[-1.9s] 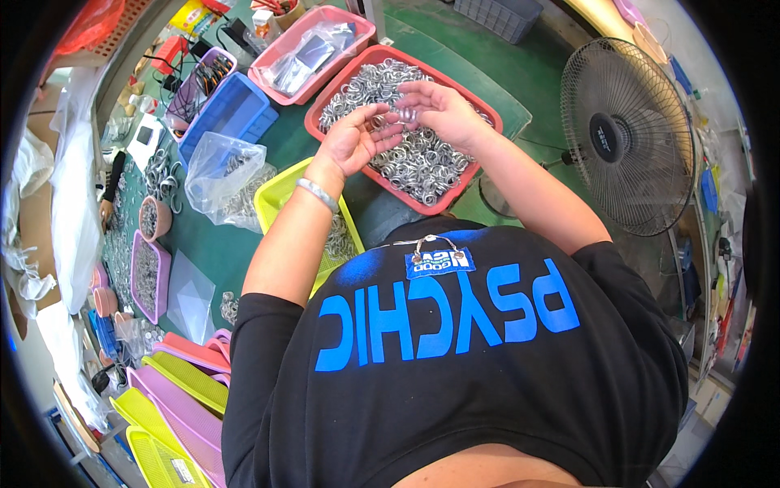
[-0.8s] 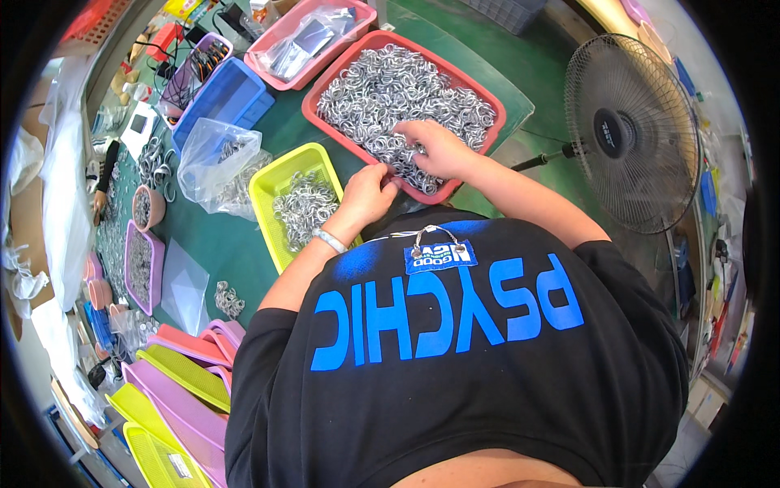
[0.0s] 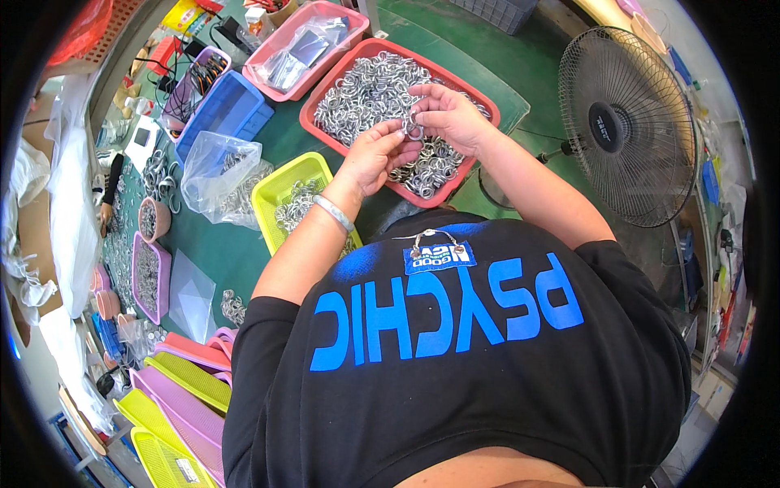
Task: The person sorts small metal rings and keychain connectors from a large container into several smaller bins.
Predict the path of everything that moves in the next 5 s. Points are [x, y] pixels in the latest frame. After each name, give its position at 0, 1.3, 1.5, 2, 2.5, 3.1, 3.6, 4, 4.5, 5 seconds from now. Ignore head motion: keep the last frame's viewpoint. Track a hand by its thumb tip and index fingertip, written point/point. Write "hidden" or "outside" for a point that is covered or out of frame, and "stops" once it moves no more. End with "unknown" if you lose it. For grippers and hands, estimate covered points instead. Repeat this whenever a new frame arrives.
bunch of metal rings: [411, 126] [390, 144] [385, 152] [387, 157] [383, 156] [384, 153] [370, 175] stops
left hand: [400, 132]/[409, 124] [374, 118]/[390, 124] [374, 134]/[385, 132] [375, 157]/[388, 131] [368, 157]/[383, 128] [364, 128]/[389, 119] [368, 162]/[377, 141] [374, 160]/[385, 150] stops
right hand: [418, 117]/[409, 93] [416, 120]/[404, 97] [427, 144]/[413, 123] [423, 143]/[411, 127] [421, 131]/[413, 108] [396, 138]/[376, 110] [427, 153]/[410, 141] [424, 145]/[410, 133] [425, 152]/[409, 135] [425, 120]/[413, 100]

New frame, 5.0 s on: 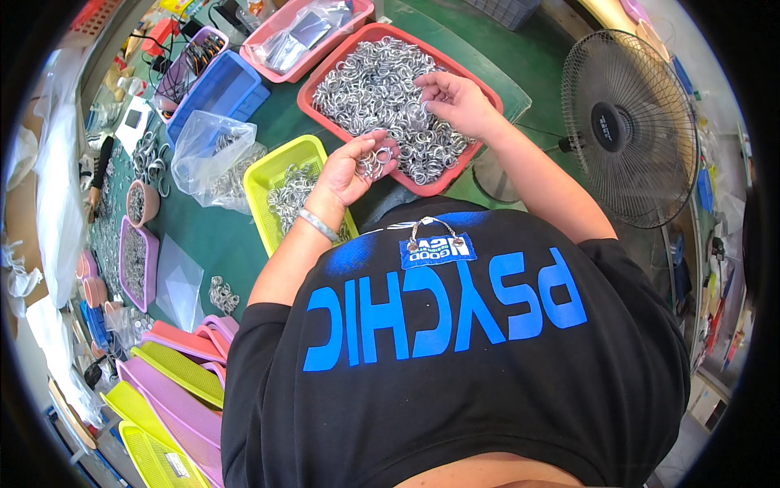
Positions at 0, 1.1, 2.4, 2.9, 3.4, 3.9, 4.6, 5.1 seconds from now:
bunch of metal rings: [373, 162] [359, 171] hidden hidden hidden hidden hidden hidden
bunch of metal rings: hidden hidden hidden hidden hidden hidden [382, 116] [415, 89]
left hand: [371, 140]/[385, 133] [356, 151]/[368, 139] [336, 181]/[332, 168] [396, 151]/[384, 125] [407, 147]/[398, 137] [392, 121]/[388, 108] [384, 105]/[387, 102] [418, 101]/[416, 95]
right hand: [428, 106]/[417, 86] [412, 148]/[394, 130] [401, 137]/[375, 125] [422, 127]/[401, 104] [414, 117]/[400, 100] [435, 112]/[408, 97] [437, 115]/[415, 96] [427, 94]/[415, 74]

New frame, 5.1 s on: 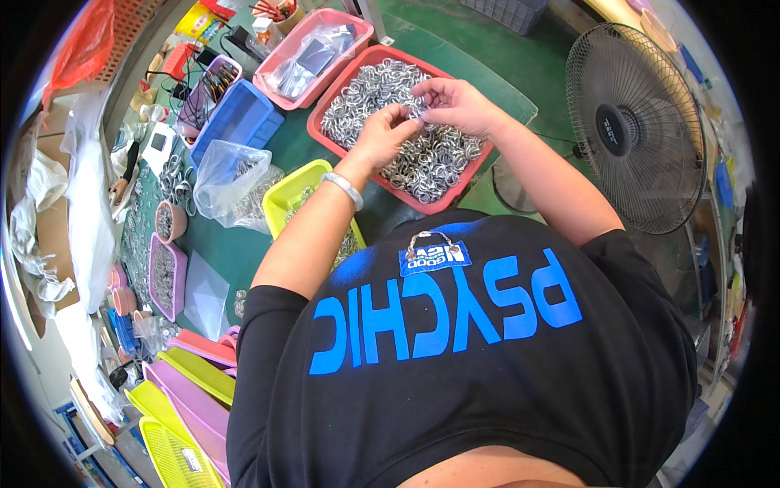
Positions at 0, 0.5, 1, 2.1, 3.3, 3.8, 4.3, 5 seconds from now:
bunch of metal rings: [413, 111] [400, 106] [395, 104] [316, 119] [361, 92] [363, 93] [356, 100] [323, 210]
left hand: [417, 122]/[416, 116] [386, 95]/[405, 98] [383, 99]/[398, 92] [299, 130]/[310, 104] [350, 118]/[357, 83] [349, 122]/[358, 88] [329, 104]/[355, 85] [334, 212]/[322, 199]
right hand: [424, 115]/[412, 96] [421, 98]/[408, 83] [427, 68]/[416, 54] [324, 104]/[313, 106] [371, 61]/[356, 53] [375, 59]/[360, 52] [359, 72]/[346, 64] [394, 171]/[366, 157]

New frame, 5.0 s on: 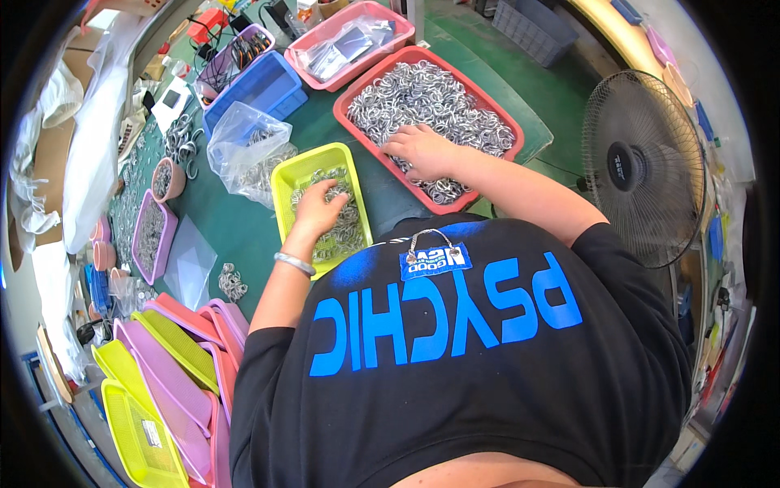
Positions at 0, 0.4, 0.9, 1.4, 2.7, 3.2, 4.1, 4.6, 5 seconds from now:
bunch of metal rings: hidden hidden [427, 142] [439, 126] [440, 79] [437, 80] [389, 134] [314, 192] hidden
left hand: [344, 198]/[333, 183] [393, 189]/[385, 172] [413, 171]/[401, 145] [437, 142]/[435, 127] [426, 103]/[429, 70] [426, 96]/[432, 74] [368, 103]/[398, 106] [322, 188]/[317, 182] [392, 156]/[386, 145]
right hand: [411, 168]/[387, 149] [421, 157]/[404, 151] [436, 139]/[431, 135] [451, 112]/[448, 106] [457, 55]/[451, 43] [451, 51]/[443, 37] [424, 95]/[400, 80] [468, 130]/[459, 111] [469, 118]/[460, 107]

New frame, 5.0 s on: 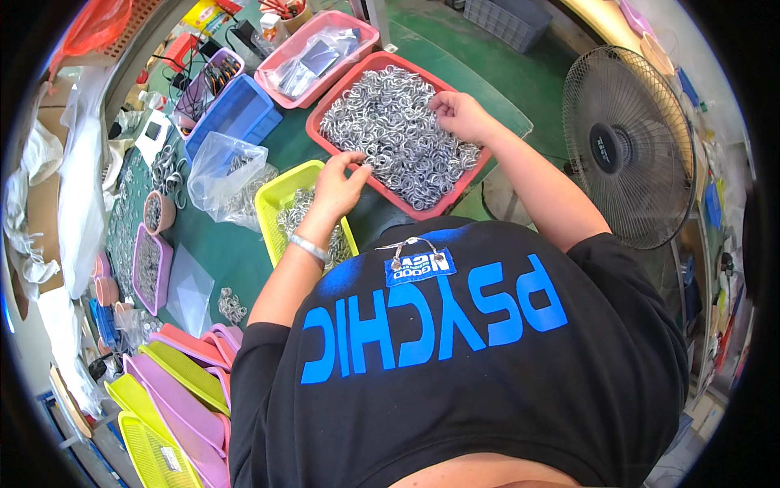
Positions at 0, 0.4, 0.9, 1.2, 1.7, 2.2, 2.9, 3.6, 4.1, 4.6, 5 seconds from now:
bunch of metal rings: [436, 115] [419, 105] [408, 104] [397, 124] [393, 144] [395, 155] [384, 173] hidden hidden hidden hidden
bunch of metal rings: hidden hidden hidden hidden hidden hidden hidden hidden hidden [431, 132] [416, 135]
left hand: [367, 168]/[362, 157] [419, 121]/[422, 105] [394, 111]/[407, 102] [388, 110]/[405, 113] [385, 129]/[400, 131] [391, 136]/[406, 143] [377, 154]/[390, 150] [341, 197]/[334, 186] [415, 182]/[413, 164] [406, 129]/[420, 119] [392, 128]/[411, 127]
right hand: [442, 119]/[432, 108] [426, 97]/[416, 88] [417, 86]/[409, 82] [439, 93]/[426, 82] [479, 160]/[462, 145] [482, 145]/[471, 134] [456, 153]/[442, 129] [462, 177]/[439, 156] [452, 158]/[438, 137] [432, 115]/[415, 111] [423, 114]/[402, 112]

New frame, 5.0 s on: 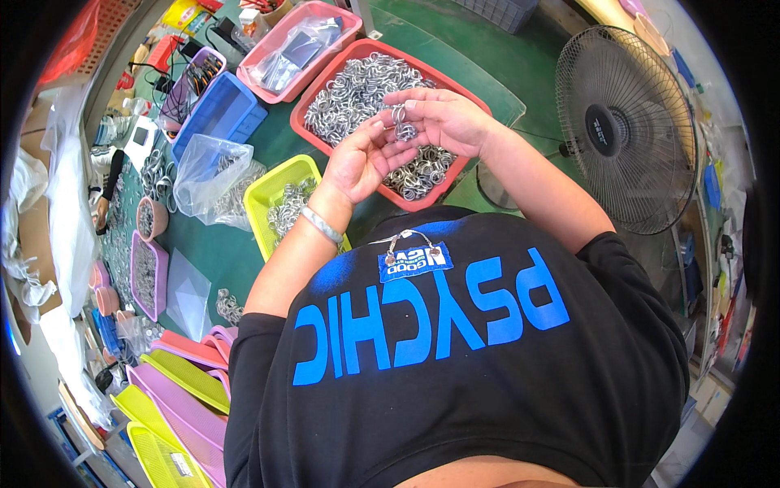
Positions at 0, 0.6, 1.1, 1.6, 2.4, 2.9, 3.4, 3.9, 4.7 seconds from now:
bunch of metal rings: [402, 124] [372, 162] [383, 180] [386, 183] hidden hidden [325, 177] hidden hidden
bunch of metal rings: hidden hidden hidden hidden hidden hidden [436, 135] [413, 137] [371, 179]
left hand: [377, 118]/[397, 116] [367, 143]/[380, 132] [384, 162]/[397, 150] [391, 158]/[397, 157] [397, 174]/[394, 171] [398, 169]/[397, 166] [329, 181]/[326, 184] [326, 186]/[323, 174] [363, 170]/[376, 167]
right hand: [408, 101]/[387, 101] [439, 151]/[426, 138] [442, 173]/[430, 158] [416, 170]/[401, 154] [432, 173]/[415, 157] [435, 163]/[421, 144] [438, 134]/[430, 122] [420, 133]/[407, 121] [404, 150]/[385, 131]

